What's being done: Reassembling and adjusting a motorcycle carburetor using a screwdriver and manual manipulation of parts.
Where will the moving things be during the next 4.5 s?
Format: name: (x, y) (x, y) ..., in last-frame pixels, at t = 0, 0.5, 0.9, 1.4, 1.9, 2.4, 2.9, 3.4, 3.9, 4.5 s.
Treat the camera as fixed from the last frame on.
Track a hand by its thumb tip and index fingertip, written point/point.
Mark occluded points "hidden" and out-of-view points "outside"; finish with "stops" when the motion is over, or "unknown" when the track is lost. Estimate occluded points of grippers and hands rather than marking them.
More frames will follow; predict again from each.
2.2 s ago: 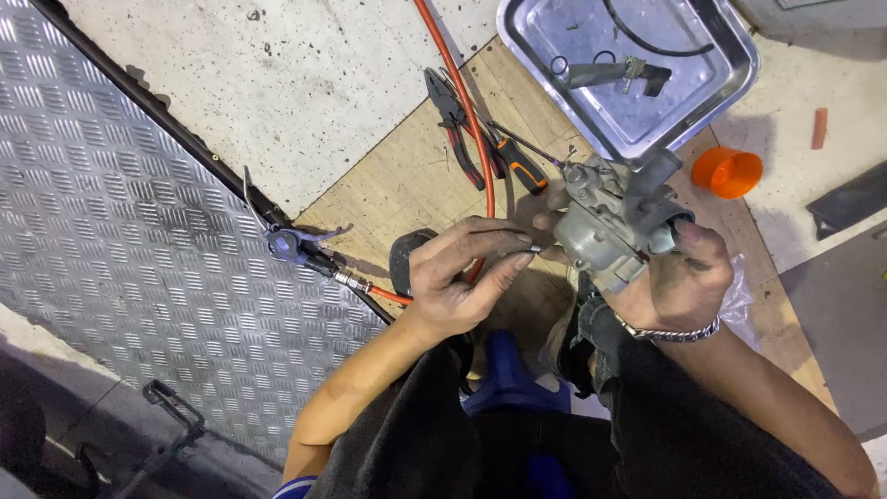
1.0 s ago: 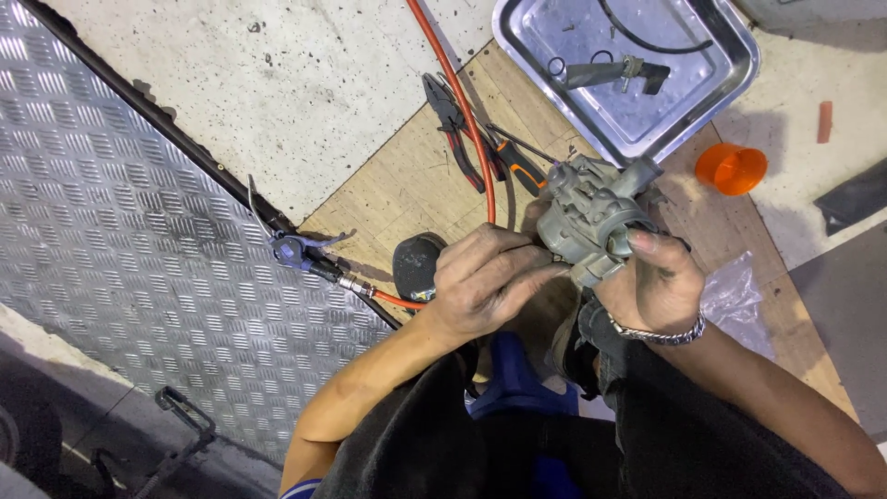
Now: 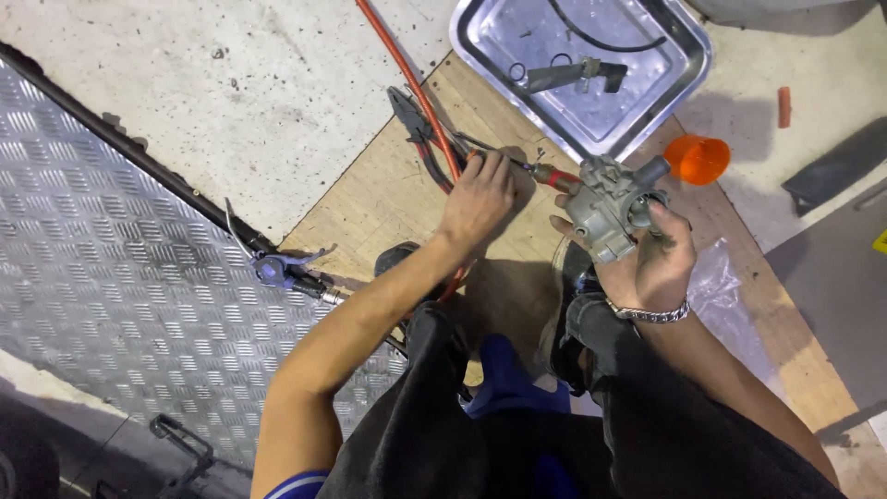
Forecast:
gray metal carburetor: (614, 207) (617, 203) (639, 200) (634, 210) (624, 210) (617, 209) (611, 207) (614, 206) (604, 208) (601, 206)
orange and black screwdriver: (439, 171) (417, 175) (400, 178) (405, 230) (423, 236) (420, 241) (435, 300) (446, 282) (446, 302) (454, 298)
left hand: (505, 183)/(504, 177) (501, 192)/(498, 179) (426, 173)/(446, 153) (482, 247)/(426, 215) (491, 248)/(418, 225) (494, 249)/(420, 213) (516, 277)/(522, 266) (511, 280)/(514, 260) (536, 263)/(526, 246) (542, 253)/(546, 229)
right hand: (661, 203)/(604, 172) (650, 208)/(605, 164) (612, 238)/(626, 169) (605, 247)/(613, 200) (597, 253)/(600, 226) (584, 252)/(591, 242) (581, 256)/(582, 246) (580, 257)/(604, 204) (588, 257)/(618, 205) (575, 258)/(608, 203)

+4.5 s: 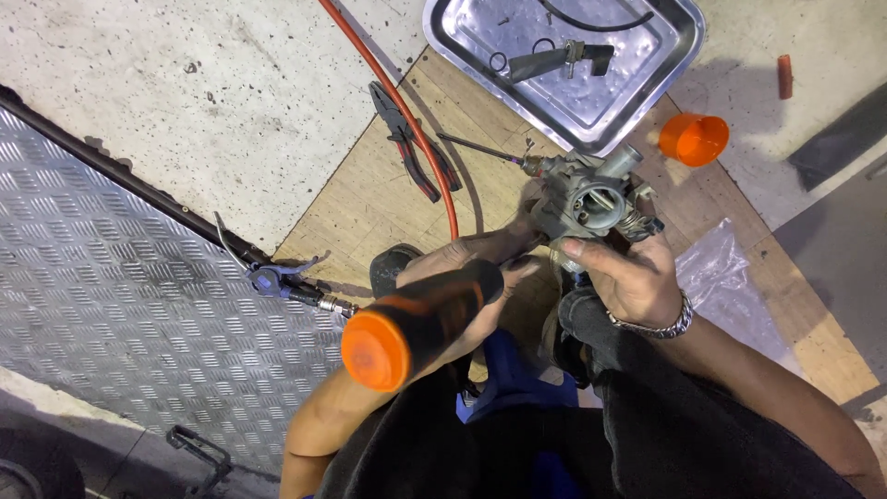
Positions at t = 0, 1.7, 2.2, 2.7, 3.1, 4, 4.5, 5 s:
gray metal carburetor: (590, 198) (577, 171) (579, 174) (581, 172) (580, 174) (560, 197) (545, 236) (464, 224)
orange and black screwdriver: (432, 312) (426, 263) (410, 270) (418, 273) (407, 273) (338, 59) (592, 284) (519, 224)
left hand: (523, 259)/(526, 232) (502, 243)/(509, 227) (513, 251)/(502, 188) (513, 255)/(506, 220) (508, 253)/(477, 222) (402, 189)/(384, 147) (492, 224)/(481, 202) (419, 186)/(454, 184)
right hand: (567, 254)/(598, 195) (558, 220)/(564, 184) (552, 224)/(561, 190) (553, 223)/(559, 189) (552, 223)/(556, 187) (553, 224)/(555, 184) (560, 256)/(532, 250) (506, 281)/(456, 182)

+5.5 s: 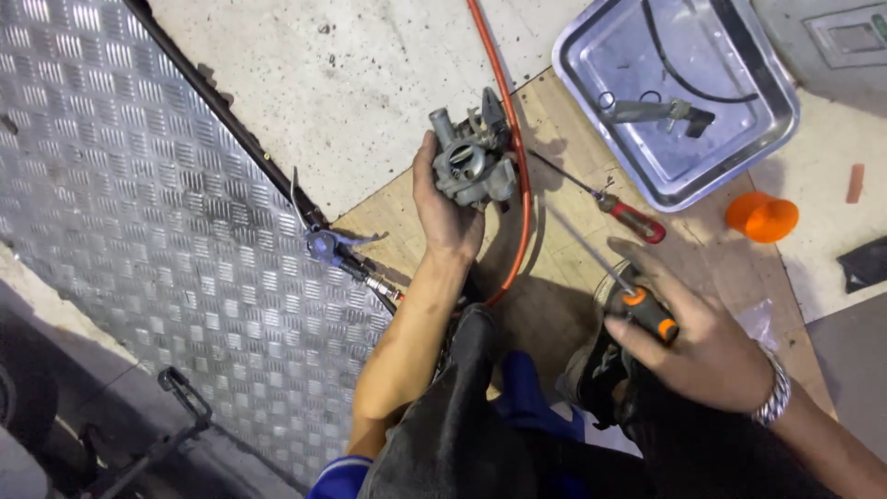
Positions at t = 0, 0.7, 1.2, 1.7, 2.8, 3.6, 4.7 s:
gray metal carburetor: (474, 162) (474, 166) (476, 165) (462, 157) (449, 158) stops
orange and black screwdriver: (635, 299) (616, 299) (615, 300) (597, 279) (572, 268) (577, 268) (571, 273)
left hand: (428, 140)/(461, 142) (429, 145)/(456, 140) (440, 157)/(461, 139) (427, 159)/(440, 127) (415, 155)/(435, 136) (414, 163)/(438, 130) (405, 165)/(426, 155)
right hand: (621, 328)/(625, 253) (610, 324)/(605, 277) (608, 322)/(604, 274) (598, 296)/(611, 271) (591, 271)/(580, 279) (587, 296)/(598, 267) (590, 295)/(607, 297)

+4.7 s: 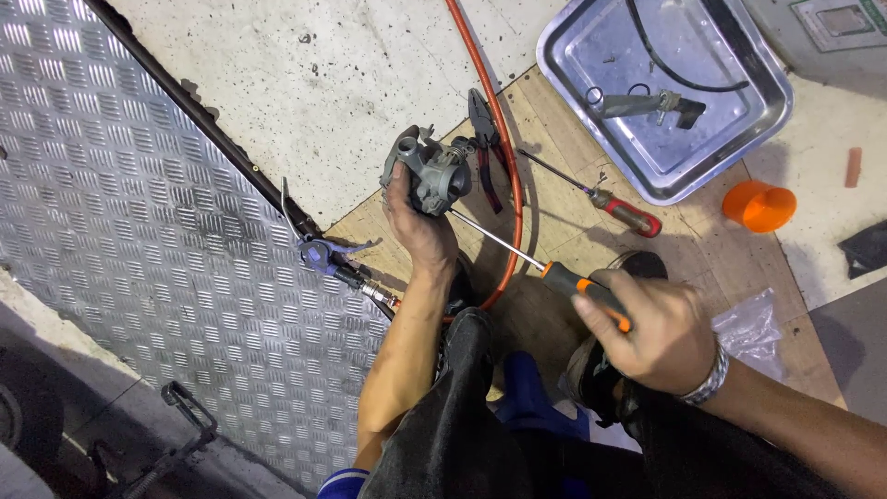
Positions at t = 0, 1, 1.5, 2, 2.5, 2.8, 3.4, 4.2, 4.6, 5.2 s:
gray metal carburetor: (431, 173) (433, 176) (436, 177) (430, 173) (436, 176) (441, 176) (450, 180) (469, 194) (509, 223) (468, 182)
orange and black screwdriver: (561, 279) (557, 282) (559, 286) (561, 279) (562, 283) (561, 282) (565, 285) (584, 274) (602, 279) (614, 297)
left hand: (388, 177)/(408, 166) (395, 165)/(416, 160) (398, 166)/(421, 162) (385, 165)/(408, 156) (392, 170)/(414, 155) (406, 171)/(423, 147) (387, 197)/(401, 167) (490, 197)/(438, 147) (536, 232)/(485, 173) (433, 170)/(456, 169)
right hand: (581, 301)/(598, 301) (578, 303)/(581, 296) (585, 288)/(568, 311) (578, 311)/(577, 274) (576, 309)/(587, 274) (572, 309)/(584, 274) (575, 307)/(583, 275) (592, 302)/(600, 264) (610, 299)/(617, 269) (621, 321)/(639, 285)

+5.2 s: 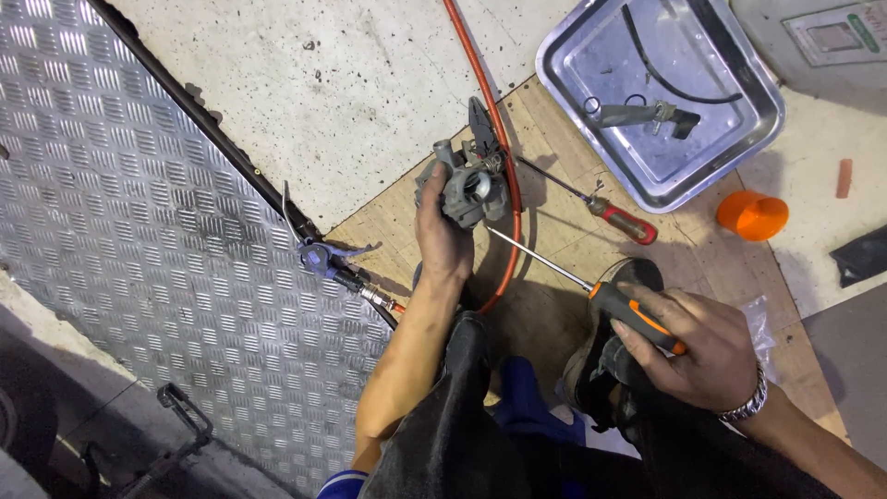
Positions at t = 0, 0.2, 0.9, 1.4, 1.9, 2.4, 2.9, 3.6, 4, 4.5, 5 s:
gray metal carburetor: (468, 187) (469, 187) (474, 185) (464, 183) (460, 184) (464, 186) (457, 188) (472, 183) (506, 158) (540, 181) (735, 246)
orange and black screwdriver: (611, 301) (604, 299) (595, 291) (576, 292) (569, 292) (574, 291) (574, 286) (577, 294) (588, 274) (590, 207) (590, 207)
left hand: (435, 174)/(457, 174) (418, 180)/(449, 176) (434, 179)/(458, 156) (443, 174)/(451, 154) (443, 174)/(429, 149) (444, 180)/(432, 150) (435, 183)/(425, 155) (450, 176)/(442, 149) (466, 137)/(503, 144) (514, 158)/(538, 154) (641, 113)/(635, 95)
right hand: (618, 325)/(636, 290) (611, 322)/(627, 286) (606, 313)/(612, 280) (581, 319)/(583, 283) (577, 327)/(587, 284) (599, 312)/(606, 287) (577, 313)/(582, 281) (570, 308)/(572, 284) (575, 285)/(592, 277) (578, 266)/(590, 248) (825, 216)/(761, 211)

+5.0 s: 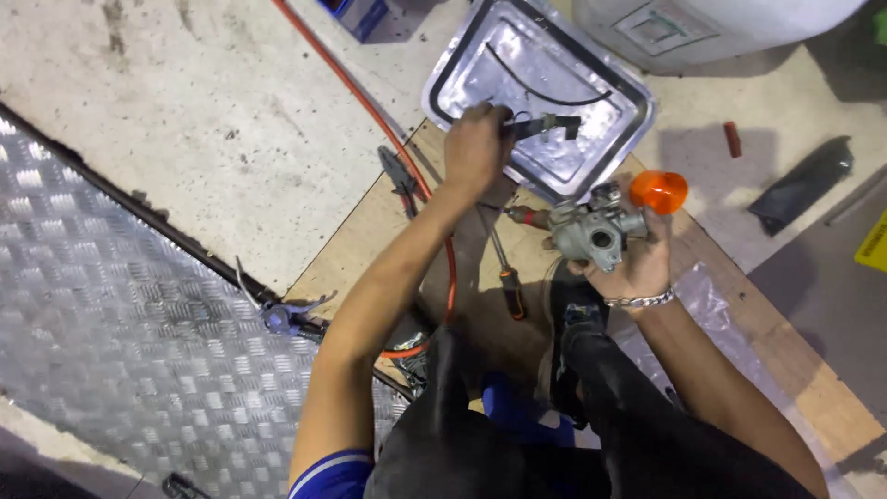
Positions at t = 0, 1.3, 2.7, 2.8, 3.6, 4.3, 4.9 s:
gray metal carburetor: (593, 231) (514, 288) (511, 284) (510, 285) (502, 284) stops
black rubber O-ring: (521, 118) (494, 303) (492, 291) (490, 293) stops
left hand: (518, 130)/(511, 116) (485, 304)/(471, 277) (479, 305)/(470, 281) (485, 308)/(471, 280) (484, 300)/(468, 287) (489, 311)/(481, 288) (492, 311)/(478, 287)
right hand: (654, 190)/(602, 197) (522, 303)/(501, 252) (497, 333)/(497, 257) (496, 337)/(494, 262) (485, 325)/(487, 251) (496, 330)/(491, 249) (492, 332)/(487, 252)

